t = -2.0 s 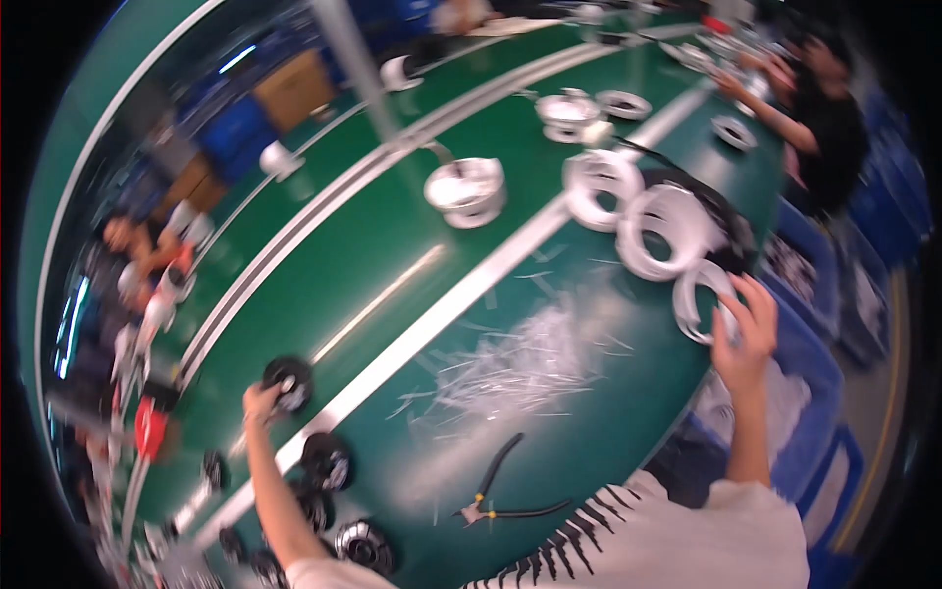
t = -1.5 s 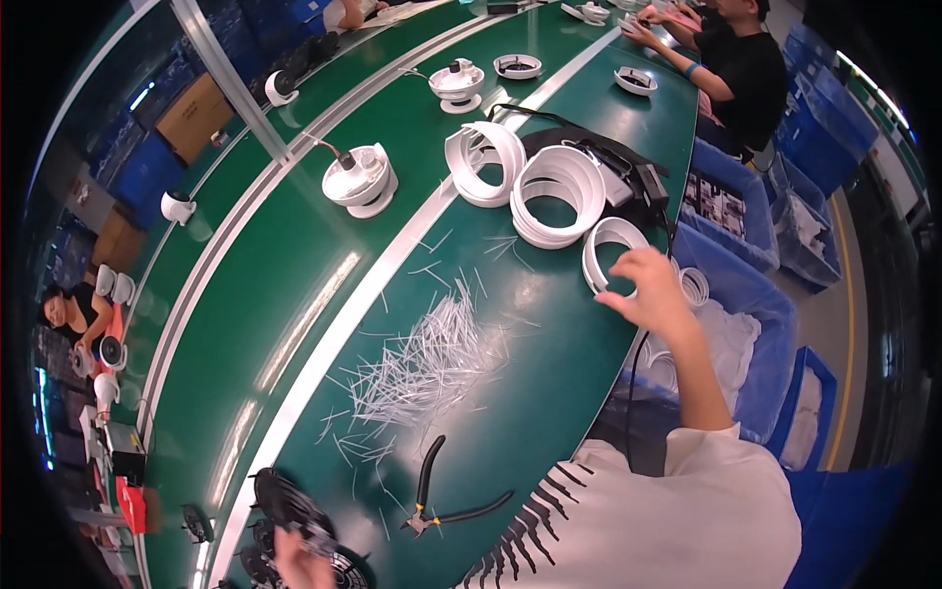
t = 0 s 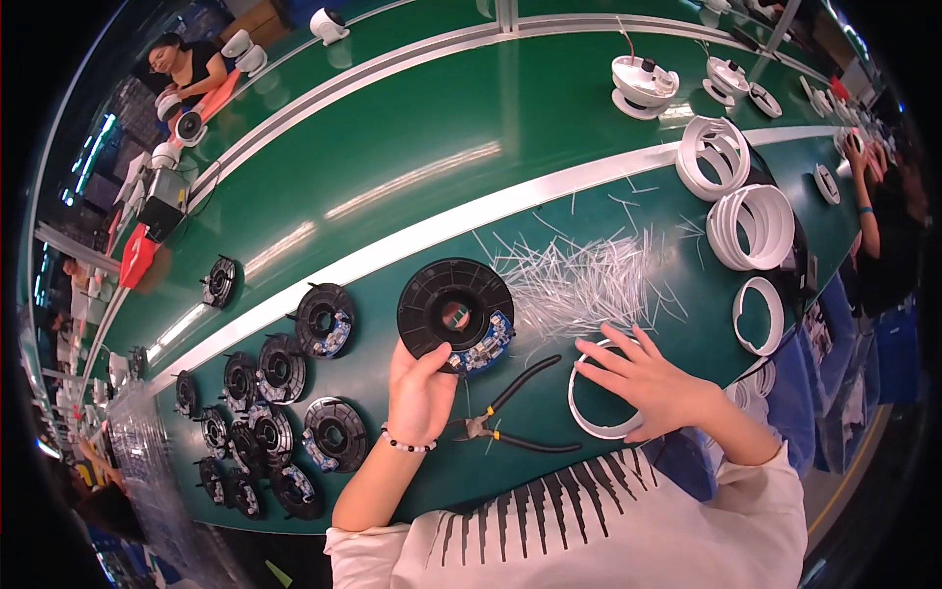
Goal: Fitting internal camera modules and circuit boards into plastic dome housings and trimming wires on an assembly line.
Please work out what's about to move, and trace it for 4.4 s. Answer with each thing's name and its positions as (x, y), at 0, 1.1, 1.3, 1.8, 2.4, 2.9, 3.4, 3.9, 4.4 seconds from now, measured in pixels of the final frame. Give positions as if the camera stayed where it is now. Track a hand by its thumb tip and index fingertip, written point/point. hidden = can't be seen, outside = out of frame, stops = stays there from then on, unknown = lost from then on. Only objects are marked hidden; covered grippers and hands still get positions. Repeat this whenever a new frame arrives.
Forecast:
black disc module with circuit board: (456, 315) (462, 331) (476, 333) (487, 335) (489, 351) (448, 331) (449, 344) (455, 309) (487, 362)
white plastic housing ring: (609, 390) (505, 313) (479, 333) (485, 337) (478, 360) (423, 359) (425, 376) (448, 326) (486, 386)
left hand: (444, 346)/(439, 305) (416, 303)/(476, 285) (417, 307)/(473, 273) (435, 306)/(484, 272) (413, 303)/(499, 279) (380, 363)/(433, 253) (349, 327)/(445, 275) (388, 278)/(445, 255) (437, 308)/(484, 286)
right hand: (633, 435)/(584, 361) (503, 385)/(543, 248) (469, 405)/(518, 269) (494, 406)/(537, 267) (492, 422)/(512, 270) (430, 408)/(497, 245) (452, 418)/(454, 256) (479, 373)/(465, 327) (539, 383)/(532, 386)

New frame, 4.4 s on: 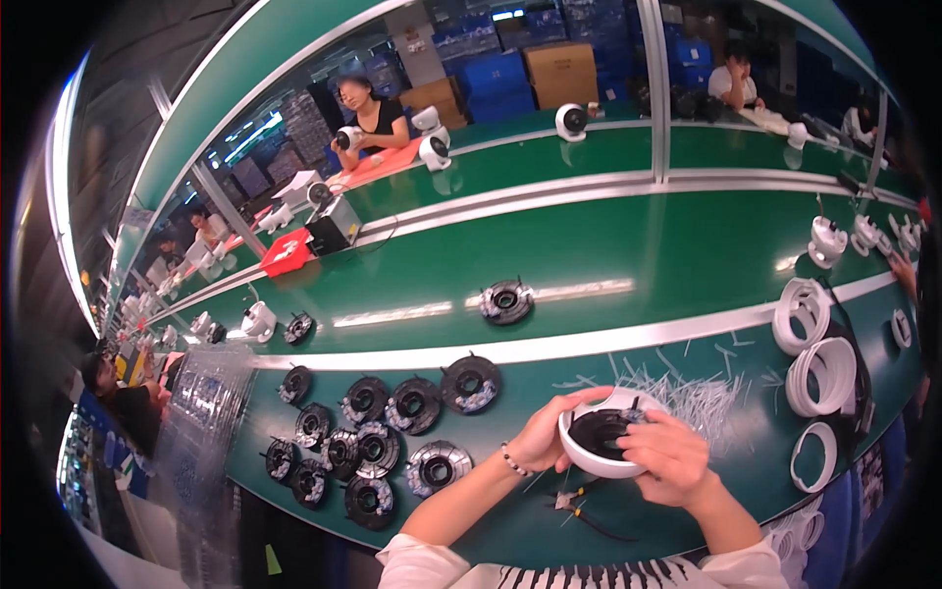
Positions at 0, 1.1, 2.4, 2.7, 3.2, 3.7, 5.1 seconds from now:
black disc module with circuit board: (605, 431) hidden (530, 283) stops
white plastic housing ring: (609, 434) (633, 381) (531, 282) stops
black disc module with circuit board: (505, 302) (505, 302) (590, 290) (597, 294) (600, 338) (611, 341) (557, 425)
white plastic housing ring: (814, 456) (814, 456) (813, 453) (811, 447) (734, 479) (722, 480) (556, 444)
left hand: (577, 390)/(611, 386) (575, 369)/(602, 378) (583, 275)/(581, 246) (577, 276)/(579, 267) (560, 343)/(558, 323) (580, 373)/(555, 329) (513, 425)/(555, 417)
right hand: (634, 459)/(631, 454) (656, 428)/(688, 357) (795, 505)/(816, 468) (798, 486)/(805, 479) (700, 477)/(718, 481) (696, 517)/(750, 438) (547, 491)/(584, 393)

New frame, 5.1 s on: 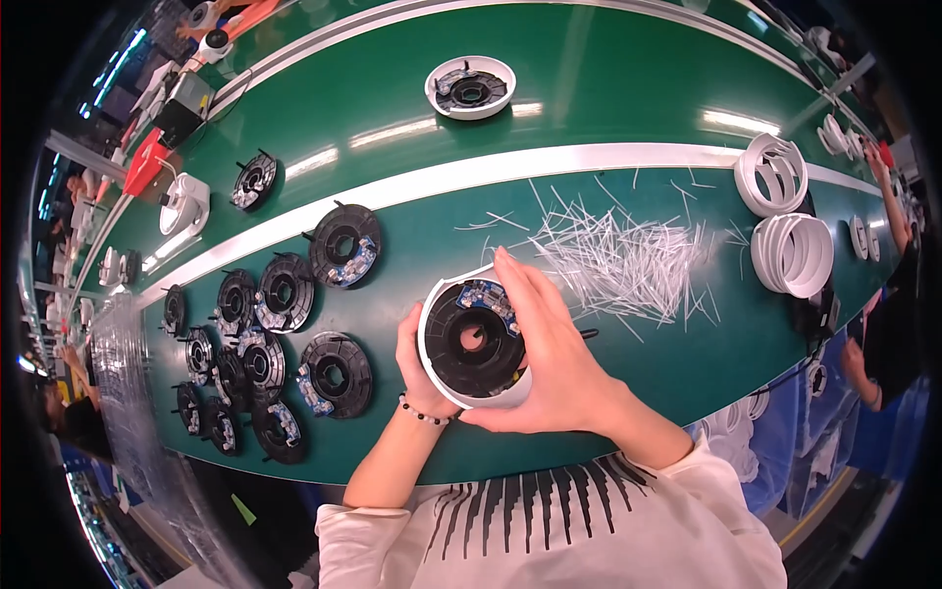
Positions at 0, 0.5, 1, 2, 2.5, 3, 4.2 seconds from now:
black disc module with circuit board: (474, 337) (468, 360) (479, 368) (546, 360) (623, 307) (661, 296) (721, 157)
white plastic housing ring: (475, 339) (466, 363) (478, 376) (559, 371) (649, 328) (686, 315) (734, 166)
left hand: (411, 307)/(467, 287) (412, 310)/(467, 294) (424, 314)/(483, 294) (468, 307)/(508, 263) (506, 236)/(560, 253) (536, 238)/(587, 263) (593, 178)/(617, 159)
right hand: (474, 404)/(508, 259) (491, 424)/(504, 256) (500, 431)/(499, 281) (501, 385)/(554, 261) (582, 331)/(604, 291) (610, 322)/(637, 270) (748, 252)/(774, 231)

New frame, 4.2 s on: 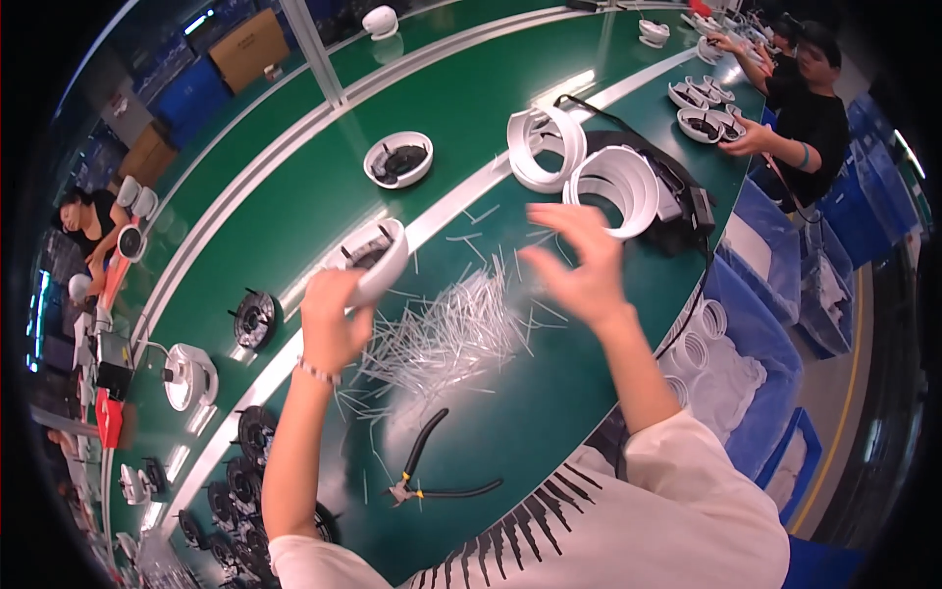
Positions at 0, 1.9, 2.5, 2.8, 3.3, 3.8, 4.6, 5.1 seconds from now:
black disc module with circuit board: (368, 253) (334, 241) stops
white plastic housing ring: (365, 262) (334, 241) stops
black disc module with circuit board: (253, 318) (369, 438) (378, 467) (363, 480) (368, 481) (356, 474) (230, 335) (216, 333)
white plastic housing ring: (615, 190) (399, 436) (382, 465) (367, 478) (370, 479) (361, 475) (233, 339) (214, 334)
black and yellow cutting pliers: (415, 483) (415, 483) (415, 483) (415, 483) (415, 483) (415, 483) (415, 483) (448, 457)
left hand: (363, 302)/(363, 278) (359, 424)/(354, 406) (346, 434)/(383, 402) (311, 450)/(379, 408) (353, 465)/(382, 413) (331, 432)/(376, 411) (214, 338)/(226, 326) (306, 244)/(331, 252)
right hand: (530, 255)/(538, 218) (430, 483)/(434, 348) (421, 498)/(378, 404) (425, 505)/(362, 416) (422, 505)/(372, 413) (413, 474)/(396, 455) (497, 492)/(422, 453) (516, 455)/(464, 425)

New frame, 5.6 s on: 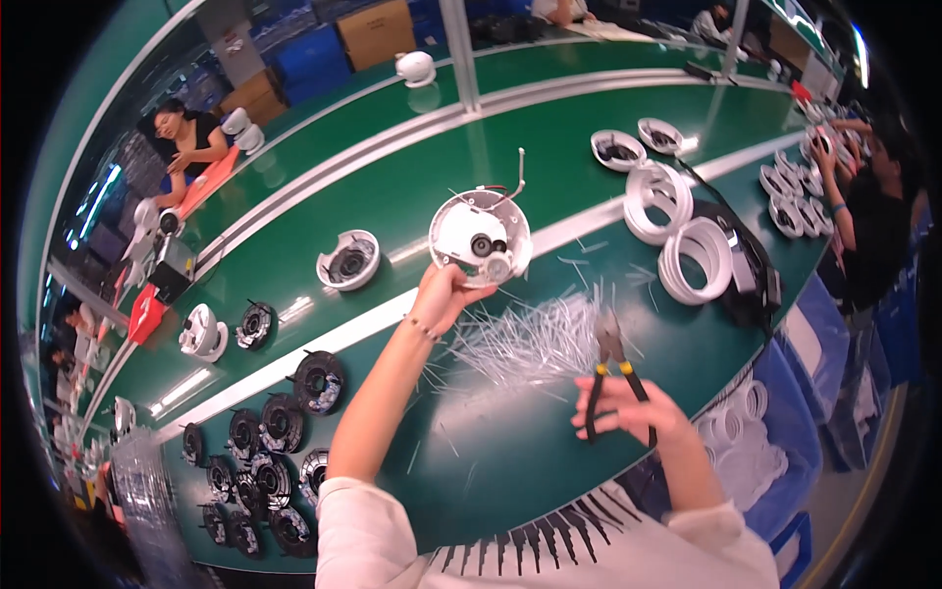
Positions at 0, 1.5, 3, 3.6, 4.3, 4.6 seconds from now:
black and yellow cutting pliers: (614, 367) (594, 381) (543, 432) (535, 428) (549, 422) (541, 410)
white dome camera body: (480, 237) (490, 273) (632, 139) stops
black disc module with circuit board: (255, 325) (255, 325) (260, 354) (208, 428) stops
white dome camera body: (203, 333) (203, 333) (203, 333) (203, 333) (273, 273) (306, 278)
left hand: (464, 275)/(471, 248) (461, 316)/(459, 271) (267, 343)/(267, 327) (225, 431)/(227, 425) (292, 271)/(296, 268) (319, 300)/(313, 280)
right hand: (621, 412)/(580, 382) (603, 408)/(573, 412) (594, 431)/(552, 445) (586, 433)/(543, 441) (591, 448)/(538, 451) (549, 463)/(530, 413)

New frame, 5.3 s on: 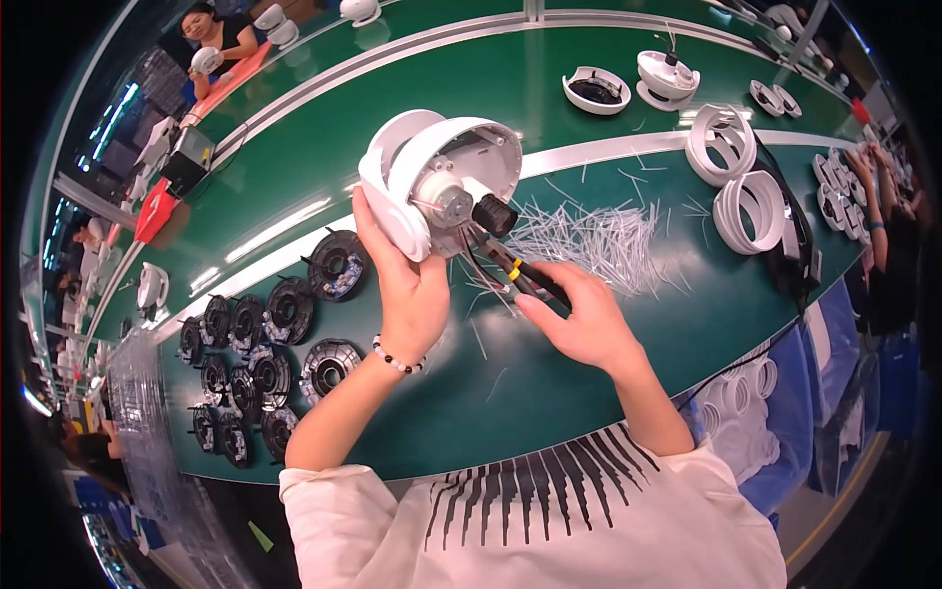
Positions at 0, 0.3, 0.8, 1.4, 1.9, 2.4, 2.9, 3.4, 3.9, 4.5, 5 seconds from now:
black and yellow cutting pliers: (514, 268) (524, 267) (545, 286) (569, 374) (551, 363) (551, 363) (551, 363) hidden hidden hidden hidden
white dome camera body: (440, 180) (469, 185) (468, 174) (410, 105) (458, 89) stops
white plastic housing ring: (752, 212) (752, 212) (752, 212) (752, 212) (752, 212) (743, 206) (528, 368) (515, 365) (481, 300) (453, 348) (455, 348)
black disc module with circuit board: (339, 265) (339, 265) (339, 265) (339, 265) (339, 265) (339, 265) (339, 265) (348, 258) (468, 312) (451, 352) (453, 353)
left hand: (427, 250)/(365, 191) (459, 249)/(381, 184) (473, 232)/(361, 183) (399, 125)/(415, 116) (433, 191)/(445, 185) (313, 347)/(310, 325) (331, 290)/(315, 262) (336, 250)/(319, 236) (486, 359)/(439, 307) (387, 348)/(433, 318) (387, 343)/(434, 315)
right hand: (522, 306)/(533, 269) (530, 305)/(546, 271) (542, 315)/(547, 308) (578, 405)/(599, 364) (722, 249)/(746, 235) (739, 218)/(741, 219) (533, 428)/(529, 417) (525, 417)/(493, 333) (467, 367)/(521, 240) (463, 424)/(459, 285) (469, 425)/(457, 284)

